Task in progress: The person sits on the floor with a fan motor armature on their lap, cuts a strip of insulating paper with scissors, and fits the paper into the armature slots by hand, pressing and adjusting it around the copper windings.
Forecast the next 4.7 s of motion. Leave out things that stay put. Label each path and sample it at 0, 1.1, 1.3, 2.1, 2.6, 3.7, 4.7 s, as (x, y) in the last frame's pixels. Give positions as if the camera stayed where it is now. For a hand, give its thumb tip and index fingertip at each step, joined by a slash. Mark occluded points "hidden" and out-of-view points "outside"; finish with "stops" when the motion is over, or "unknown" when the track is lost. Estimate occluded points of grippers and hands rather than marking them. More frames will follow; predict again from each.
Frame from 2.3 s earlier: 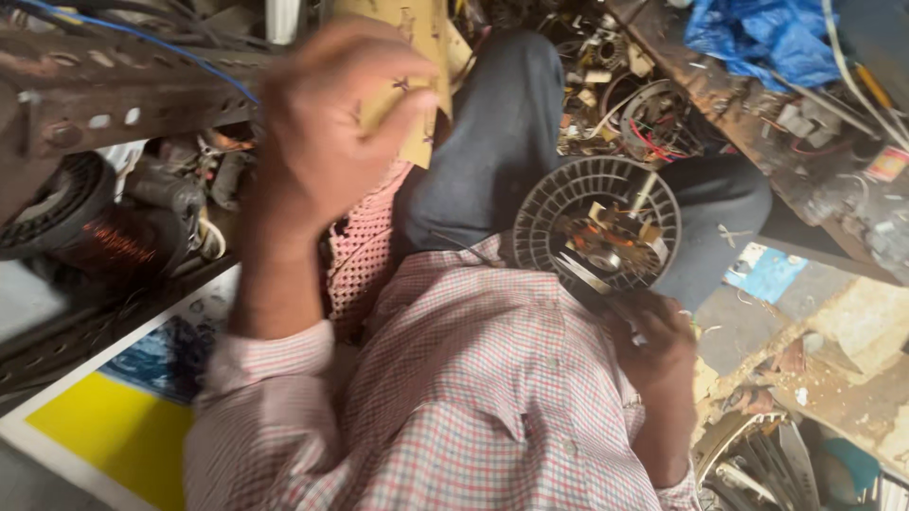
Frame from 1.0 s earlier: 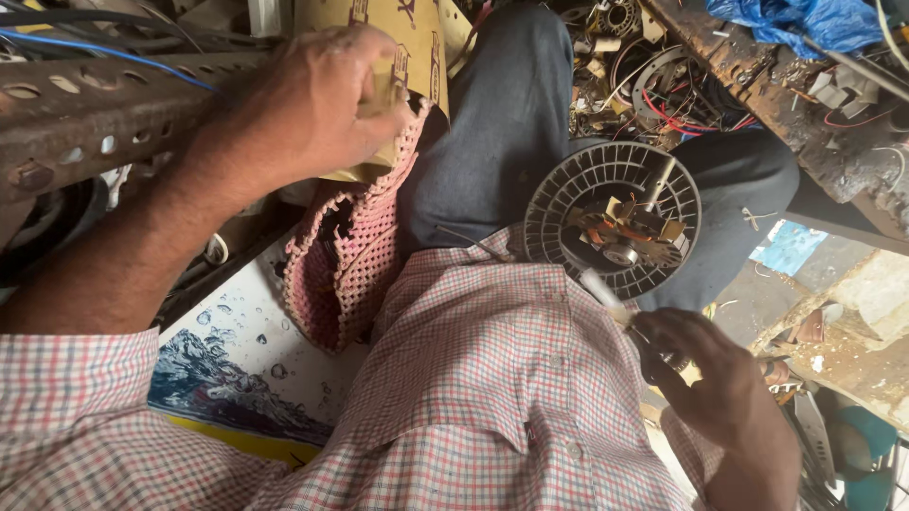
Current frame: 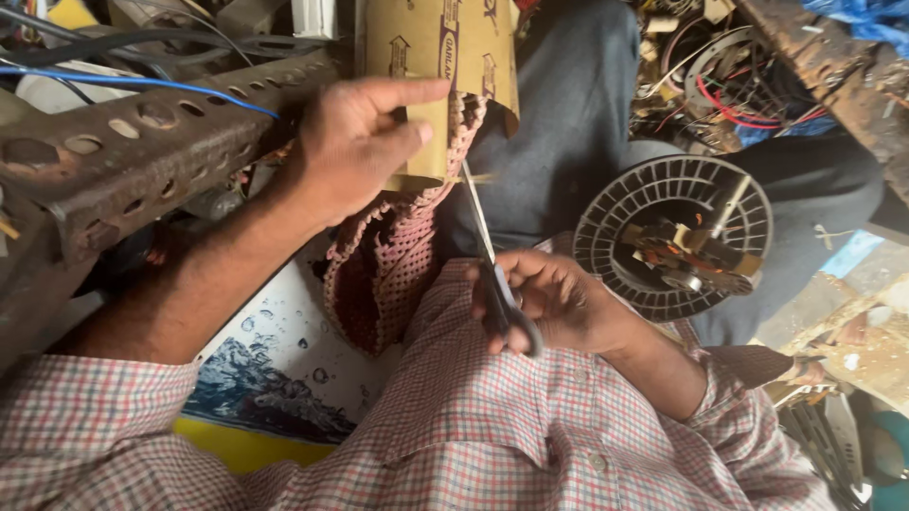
grey-handled scissors: (493, 265) (460, 261) (458, 255) (469, 247) (466, 235) (445, 214) (446, 212)
tan insulating paper strip: hidden (422, 157) (423, 158) (442, 154) (444, 160) (425, 170) (422, 178)
roll of printed tan insulating paper: (438, 71) (436, 65) (435, 69) (436, 70) (435, 52) (437, 46) (435, 54)
left hand: (418, 131)/(437, 86) (425, 164)/(427, 142) (429, 163)/(429, 136) (445, 163)/(436, 141) (441, 153)/(435, 126) (425, 154)/(418, 125) (422, 157)/(418, 141)
right hand: (515, 345)/(474, 276) (488, 328)/(445, 271) (481, 324)/(444, 265) (478, 314)/(447, 253) (476, 301)/(445, 240) (455, 283)/(430, 227) (458, 279)/(436, 231)

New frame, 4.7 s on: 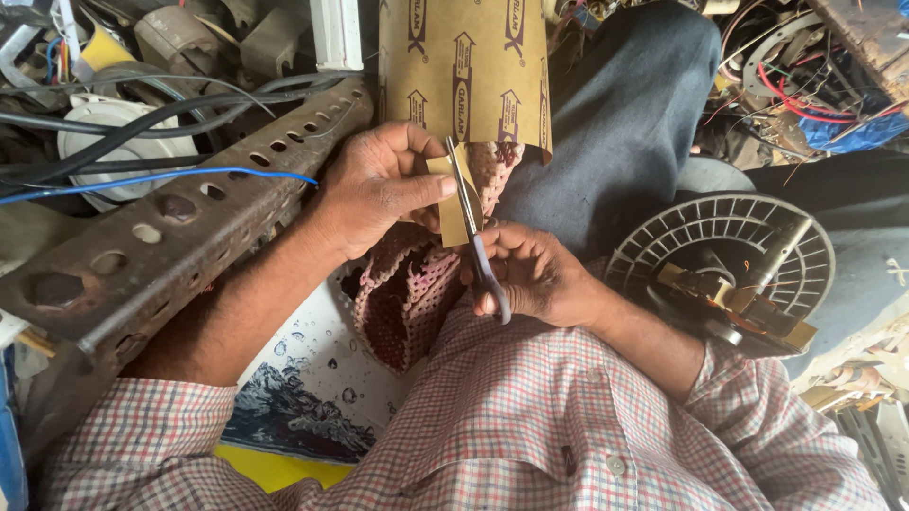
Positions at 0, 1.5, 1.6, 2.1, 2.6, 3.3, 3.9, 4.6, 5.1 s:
grey-handled scissors: (473, 236) (480, 290) (506, 312) (519, 296) (476, 292) (475, 286) (467, 275) (464, 260) (466, 259)
tan insulating paper strip: (449, 202) hidden hidden hidden hidden hidden (403, 229) (403, 237) (404, 223)
roll of printed tan insulating paper: (463, 78) (465, 105) (465, 105) (463, 85) (471, 93) (469, 101) (472, 96) (467, 84) (466, 82)
left hand: (449, 181)/(445, 163) (422, 153)/(425, 135) (433, 153)/(446, 170) (441, 144)/(423, 165) (439, 171)/(423, 178) (445, 176)/(428, 178) (443, 175)/(433, 185) (442, 180)/(438, 181) (428, 158)/(428, 164)
right hand: (484, 306)/(463, 255) (504, 357)/(470, 306) (532, 380)/(495, 326) (532, 371)/(498, 314) (509, 378)/(464, 315) (497, 359)/(456, 303) (483, 345)/(446, 294) (479, 335)/(444, 283) (477, 331)/(445, 282)

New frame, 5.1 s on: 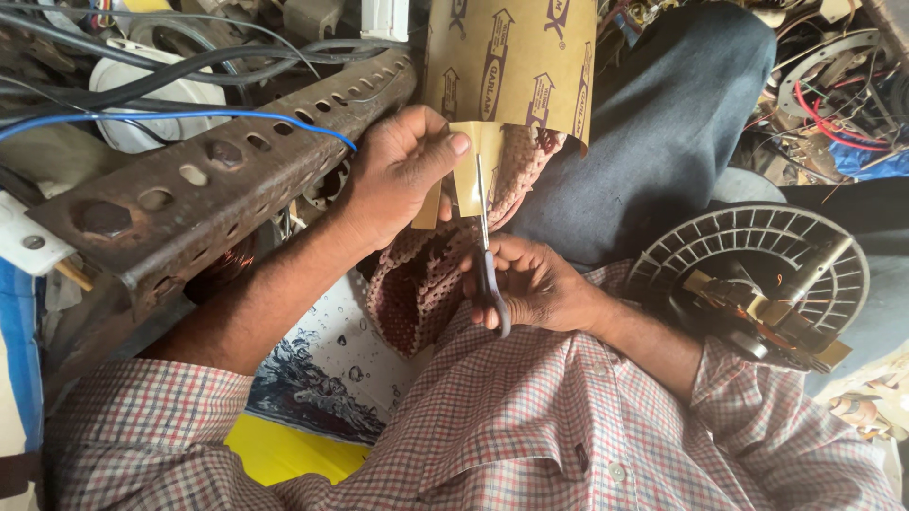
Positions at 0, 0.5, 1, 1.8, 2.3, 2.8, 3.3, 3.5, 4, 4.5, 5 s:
grey-handled scissors: (486, 248) (486, 234) (487, 239) (481, 220) (494, 218) (501, 217) (688, 399) (757, 434) (767, 440) (897, 475) (897, 475)
tan insulating paper strip: (428, 206) (429, 209) (436, 207) (440, 202) (430, 200) (413, 198) (470, 241) hidden hidden hidden hidden
tan insulating paper strip: (466, 170) (465, 173) (474, 170) (474, 177) (466, 178) (457, 176) (546, 219) (677, 329) (699, 347) (731, 332) (700, 369)
roll of printed tan insulating paper: (510, 65) (510, 73) (513, 68) (509, 60) (515, 56) (533, 38) stops
left hand: (460, 142)/(458, 149) (464, 149)/(459, 152) (474, 145)/(469, 151) (470, 135)/(474, 147) (463, 137)/(462, 150) (445, 141)/(445, 150) (538, 184)/(540, 175) (671, 301)/(686, 282) (686, 316)/(687, 308) (715, 333)/(722, 326) (722, 368)/(720, 354)
right hand: (490, 322)/(462, 269) (500, 317)/(461, 257) (496, 311)/(467, 256) (495, 295)/(462, 236) (473, 295)/(450, 245) (467, 278)/(441, 236) (655, 409)/(655, 360) (709, 421)/(703, 374) (707, 407)/(699, 385) (726, 357)/(746, 347) (753, 366)/(794, 351)

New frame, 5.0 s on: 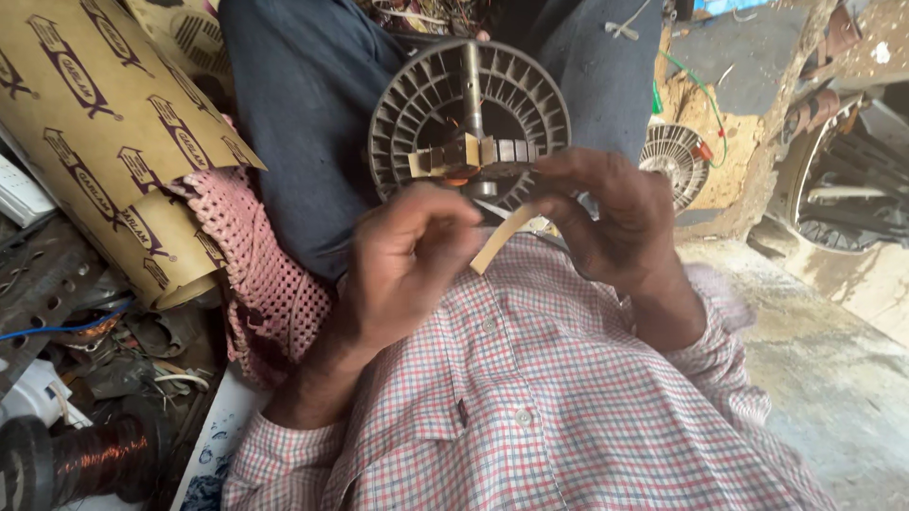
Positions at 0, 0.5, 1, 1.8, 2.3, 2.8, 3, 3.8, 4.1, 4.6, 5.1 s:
tan insulating paper strip: hidden hidden hidden hidden hidden (367, 252) (380, 255) (452, 222) (437, 193) (452, 206) (500, 227)
tan insulating paper strip: (501, 236) (505, 213) (503, 177) (510, 172) (504, 159) (495, 151) (490, 152) (513, 148) (523, 146) (595, 105) hidden
left hand: (481, 231)/(478, 219) (500, 224)/(490, 215) (497, 201)/(483, 185) (493, 199)/(497, 179) (498, 186)/(498, 156) (375, 175)/(346, 127) (390, 197)/(382, 169) (436, 230)/(460, 221) (432, 213)/(454, 196) (443, 218)/(446, 199) (488, 227)/(484, 205)
right hand: (540, 197)/(546, 161) (502, 254)/(498, 223) (533, 202)/(538, 171) (510, 220)/(539, 162) (504, 185)/(543, 146) (490, 183)/(504, 105) (488, 178)/(501, 107) (489, 182)/(499, 159) (545, 148)/(547, 97) (593, 130)/(598, 83) (521, 246)/(523, 225)

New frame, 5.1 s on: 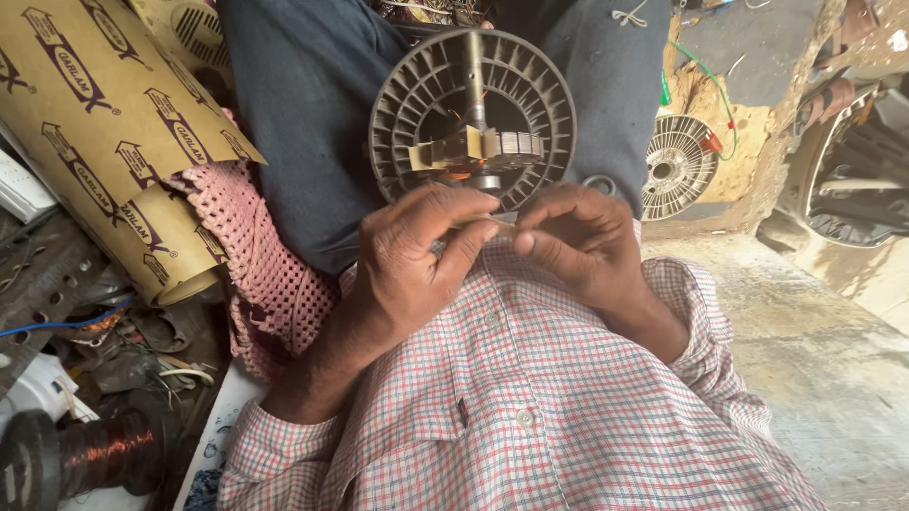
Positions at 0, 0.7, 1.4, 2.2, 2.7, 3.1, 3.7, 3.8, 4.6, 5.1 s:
fan motor armature with steel shaft: (477, 149) (477, 149) (477, 149) (478, 145) (490, 143) (493, 140) (473, 127) (472, 124) (487, 135) (483, 134)
tan insulating paper strip: (503, 221) (494, 172) (501, 147) (495, 152) hidden hidden hidden hidden (503, 132) (507, 133)
left hand: (491, 221)/(486, 199) (511, 202)/(484, 168) (492, 165)/(475, 139) (488, 177)/(470, 70) (486, 128)/(524, 115) (472, 139)/(449, 150) (476, 170)/(440, 185) (470, 168)/(451, 178) (506, 157)/(500, 62) (514, 155)/(507, 63)
right hand: (524, 241)/(526, 219) (510, 183)/(504, 169) (504, 173)/(525, 136) (506, 193)/(505, 134) (480, 179)/(481, 127) (473, 178)/(469, 126) (486, 187)/(474, 142) (491, 180)/(476, 136) (511, 171)/(518, 127) (519, 164)/(531, 123)

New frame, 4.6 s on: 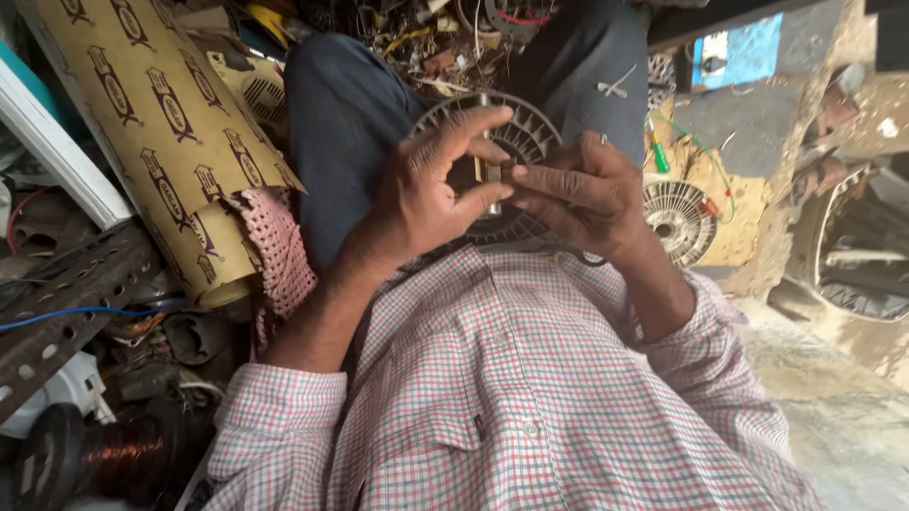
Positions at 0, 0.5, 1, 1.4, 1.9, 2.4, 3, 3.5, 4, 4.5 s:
tan insulating paper strip: (507, 173) (511, 175) (505, 173) (506, 173) (512, 178) (495, 176) (517, 236) (511, 244) (518, 205) (521, 206)
left hand: (510, 196)/(505, 116) (517, 195)/(510, 117) (513, 191)/(508, 137) (519, 196)/(507, 133) (509, 194)/(508, 183) (482, 181)/(479, 170) (530, 263)/(519, 245) (486, 234)/(495, 222) (509, 216)/(502, 202) (500, 217)/(503, 186)
right hand: (514, 208)/(520, 169) (522, 203)/(531, 167) (519, 201)/(530, 166) (521, 199)/(525, 164) (523, 204)/(531, 171) (517, 197)/(532, 165) (591, 286)/(552, 198) (545, 248)/(539, 229) (535, 224)/(545, 199) (527, 231)/(548, 190)

